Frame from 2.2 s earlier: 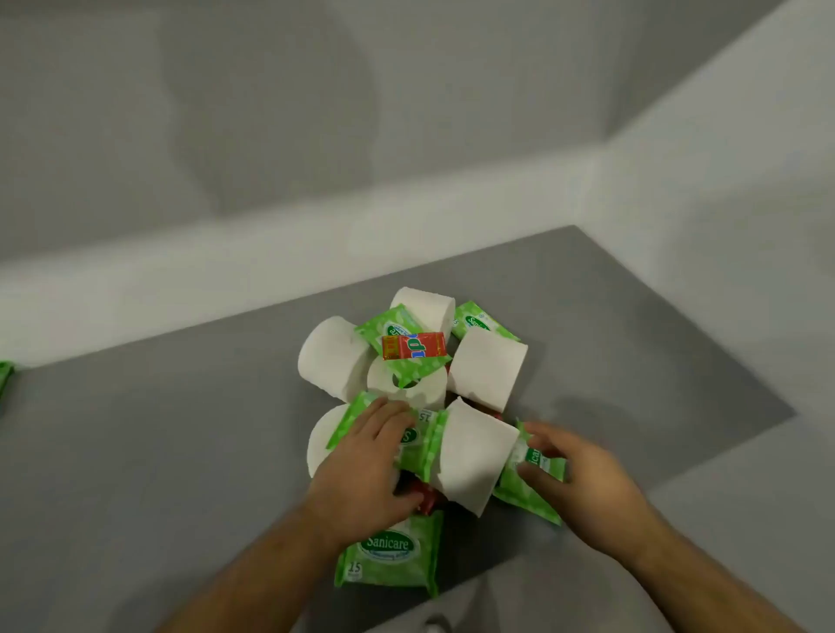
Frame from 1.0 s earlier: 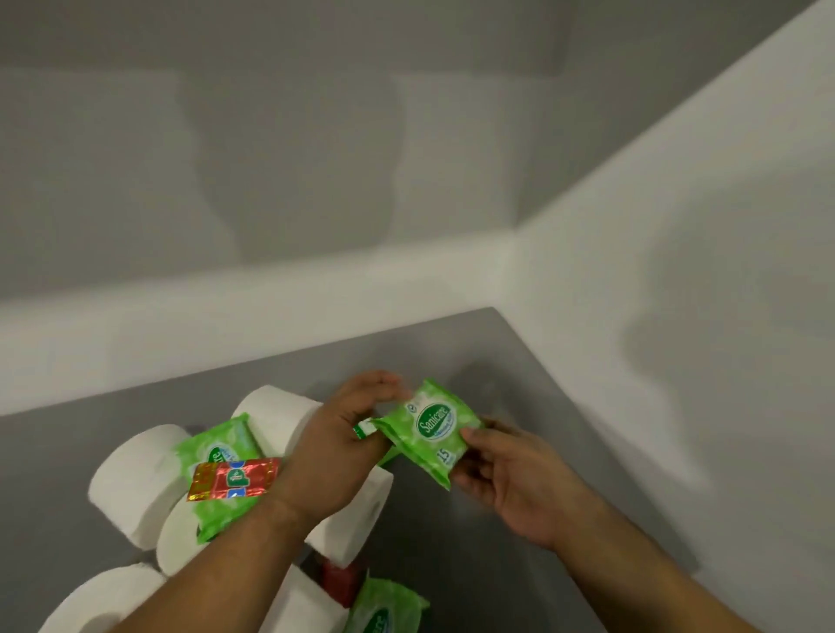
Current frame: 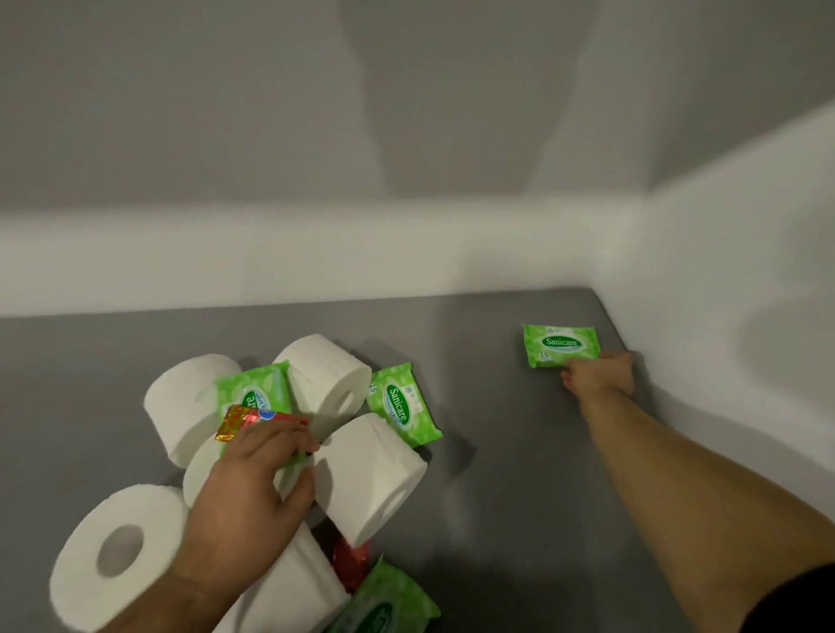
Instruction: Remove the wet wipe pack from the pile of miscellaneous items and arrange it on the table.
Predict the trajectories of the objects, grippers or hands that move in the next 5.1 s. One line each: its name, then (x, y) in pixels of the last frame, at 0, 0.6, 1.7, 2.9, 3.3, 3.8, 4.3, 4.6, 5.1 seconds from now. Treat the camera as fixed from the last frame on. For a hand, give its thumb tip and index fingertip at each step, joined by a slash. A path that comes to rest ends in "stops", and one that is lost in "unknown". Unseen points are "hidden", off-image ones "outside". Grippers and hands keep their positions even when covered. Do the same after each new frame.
white toilet paper roll: (369, 476) (369, 476) (369, 476) (369, 476) (361, 477) (275, 412) (151, 314) (185, 316) (197, 326)
red and gold sachet: (258, 420) (264, 431) (526, 561) (688, 573) stops
left hand: (308, 474)/(317, 456) (218, 435)/(205, 409) (506, 585)/(495, 549) (303, 510)/(298, 485) (201, 528)/(190, 493) (161, 528)/(165, 380) (137, 342)/(89, 282) (185, 328)/(141, 288) (181, 371)/(159, 314)
right hand: (560, 369)/(593, 364) (385, 419)/(390, 419) (554, 615)/(564, 608) (490, 573)/(495, 593) (384, 452)/(368, 478) (224, 438)/(256, 436) (138, 431)/(158, 397) (167, 494)/(178, 461) (169, 502)/(182, 471)

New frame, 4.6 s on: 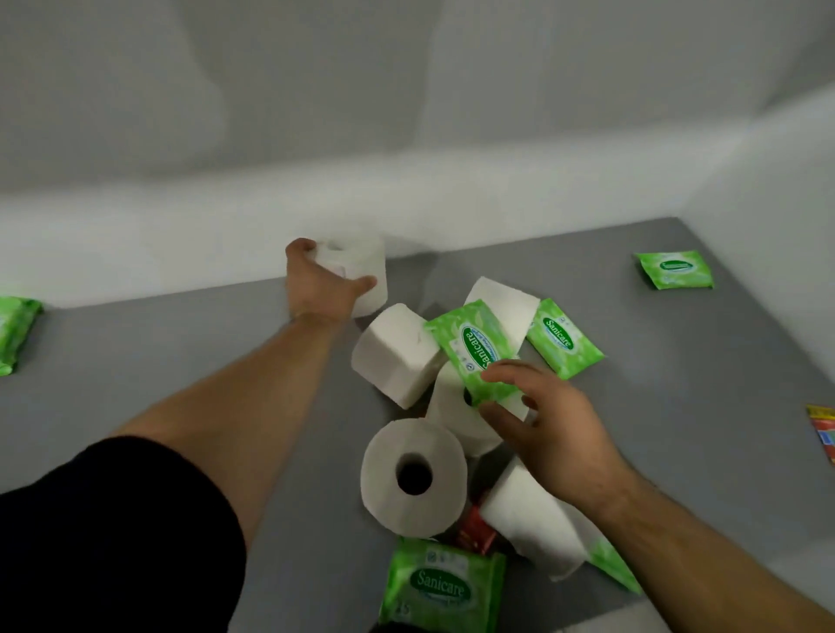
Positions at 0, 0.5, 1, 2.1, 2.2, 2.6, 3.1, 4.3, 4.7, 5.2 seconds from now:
green wet wipe pack: (476, 347) (476, 347) (480, 352) (609, 332) (620, 316) (620, 260) (596, 268) stops
green wet wipe pack: (562, 338) (562, 338) (562, 338) (562, 338) (562, 338) (562, 338) (562, 338) (591, 329) (644, 308) (625, 319)
left hand: (378, 279)/(317, 245) (368, 322)/(329, 271) (461, 358)/(443, 387) (611, 322)/(616, 306) (616, 309)/(620, 288) (582, 330)/(588, 316) (561, 339)/(573, 330) (573, 368)/(582, 354) (588, 379)/(599, 364) (568, 393)/(582, 377)
right hand: (483, 408)/(479, 381) (476, 417)/(471, 392) (540, 346)/(533, 335) (652, 323)/(655, 298) (664, 308)/(664, 290) (652, 272)/(655, 254) (635, 271)/(629, 274) (612, 328)/(607, 312) (662, 294)/(644, 284) (645, 304)/(635, 305)

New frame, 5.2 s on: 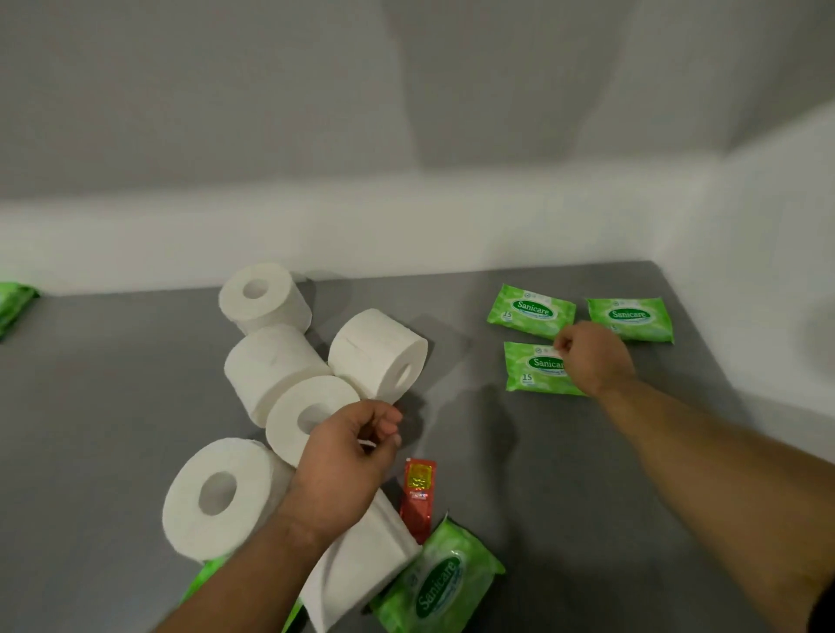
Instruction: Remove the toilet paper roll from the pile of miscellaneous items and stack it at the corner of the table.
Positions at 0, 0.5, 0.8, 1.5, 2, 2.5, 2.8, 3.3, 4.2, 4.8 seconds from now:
white toilet paper roll: (378, 355) (378, 355) (365, 351) (317, 282) (320, 297) stops
white toilet paper roll: (359, 561) (359, 561) (359, 561) (359, 561) (359, 561) (359, 561) (348, 551) (358, 528) (220, 249) (235, 264)
left hand: (390, 439)/(400, 424) (285, 403)/(281, 387) (204, 404)/(202, 388) (164, 413)/(154, 394) (168, 431)/(160, 415) (237, 451)/(241, 431) (277, 471)/(285, 447) (265, 480)/(266, 454) (214, 269)/(190, 219) (233, 298)/(205, 228)
right hand: (568, 353)/(557, 353) (392, 355)/(410, 381) (357, 340)/(371, 359) (305, 300)/(329, 268) (300, 319)/(327, 282) (339, 437)/(383, 407) (295, 574)/(364, 507) (288, 574)/(356, 499) (190, 447)/(223, 410) (200, 476)/(237, 442)

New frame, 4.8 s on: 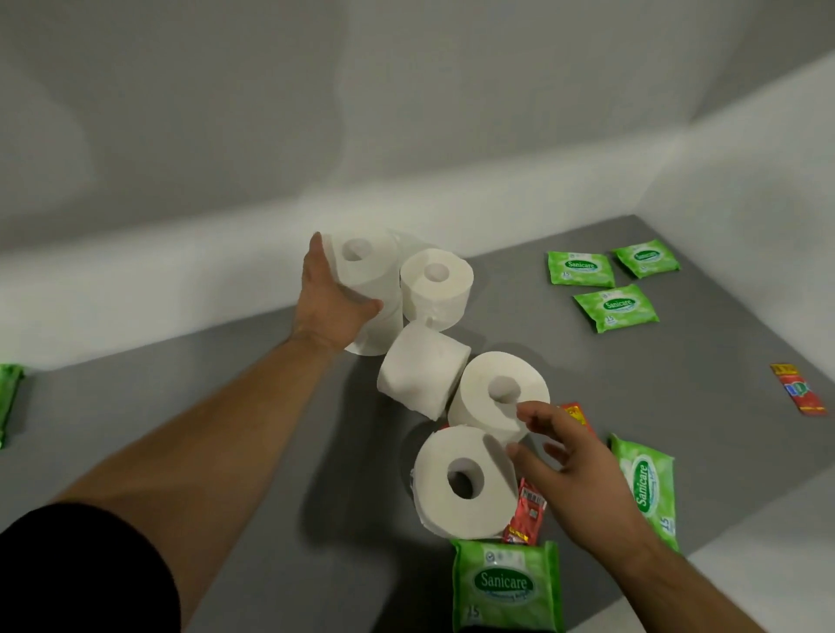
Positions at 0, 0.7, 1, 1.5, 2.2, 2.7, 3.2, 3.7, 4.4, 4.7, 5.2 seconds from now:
green wet wipe pack: (506, 586) (506, 586) (506, 586) (506, 586) (506, 586) (506, 586) (507, 588) (503, 572) (671, 409) (720, 306) (684, 281)
white toilet paper roll: (465, 480) (466, 483) (444, 476) (462, 318) (434, 247) stops
left hand: (390, 301)/(329, 239) (491, 552)/(437, 434) (462, 516)/(419, 424) (477, 338)/(425, 263) (416, 350)/(403, 325) (446, 401)/(444, 379) (505, 566)/(489, 500) (496, 587)/(488, 545) (659, 423)/(637, 381) (656, 402)/(647, 379) (647, 405)/(639, 381)
right hand: (509, 447)/(514, 412) (536, 482)/(540, 450) (520, 489)/(527, 434) (451, 360)/(482, 275) (425, 268)/(459, 218) (449, 300)/(479, 240) (562, 448)/(574, 412) (580, 550)/(590, 505) (692, 424)/(689, 404) (742, 319)/(747, 305) (711, 286)/(716, 273)

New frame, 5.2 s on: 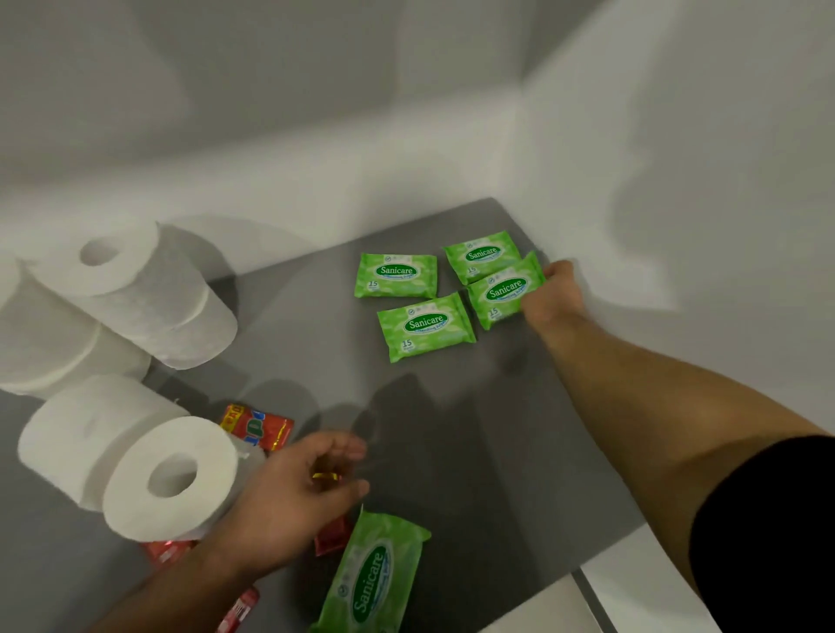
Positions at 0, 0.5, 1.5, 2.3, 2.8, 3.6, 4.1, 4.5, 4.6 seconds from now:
green wet wipe pack: (506, 290) (503, 294) (502, 315) stops
green wet wipe pack: (372, 578) (372, 578) (361, 598) (430, 439) (490, 357) (482, 393) stops
red and gold sachet: (330, 527) (330, 527) (330, 527) (330, 527) (330, 527) (335, 508) outside outside outside
left hand: (361, 489)/(363, 452) (355, 487)/(358, 455) outside/(298, 597) (296, 591)/(302, 565) (310, 559)/(316, 532) (335, 520)/(341, 460) outside/(299, 626) outside outside
right hand: (533, 297)/(544, 278) (515, 307)/(513, 305) (389, 593)/(405, 539) (455, 446)/(470, 440) (510, 360)/(525, 357) (469, 446)/(473, 433) outside outside outside

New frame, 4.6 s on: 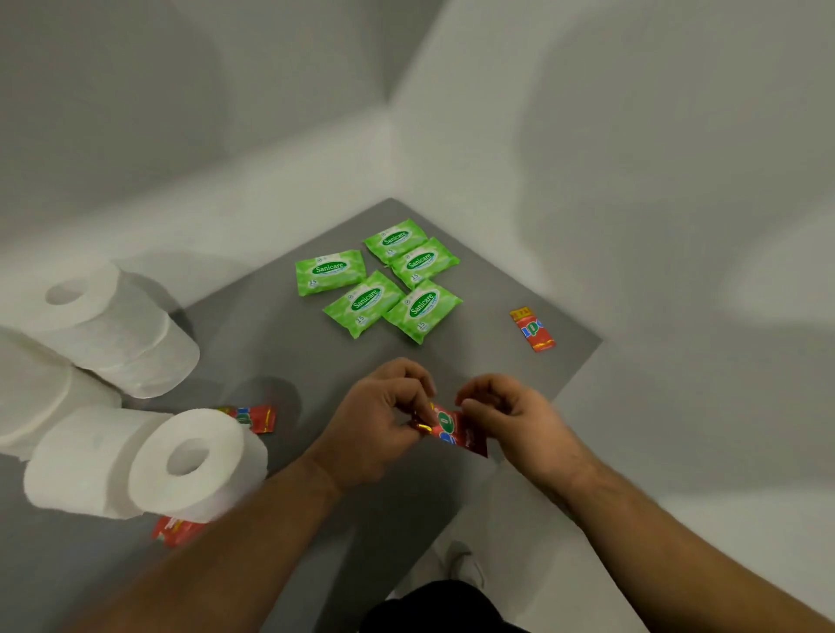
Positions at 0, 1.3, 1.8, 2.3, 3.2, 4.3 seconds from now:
red and gold sachet: (451, 428) (507, 339) (512, 343) stops
red and gold sachet: (248, 418) (248, 418) (263, 417) (265, 421) (454, 395) (487, 361)
left hand: (426, 432)/(428, 427) (354, 423)/(355, 406) (244, 396)/(240, 388) (249, 419)/(232, 407) (437, 393)/(420, 360) (300, 495)/(300, 490)
right hand: (469, 403)/(460, 397) (516, 339)/(511, 336) (423, 395)/(417, 391) (387, 418)/(377, 412) (472, 392)/(466, 383) (392, 398)/(391, 394)

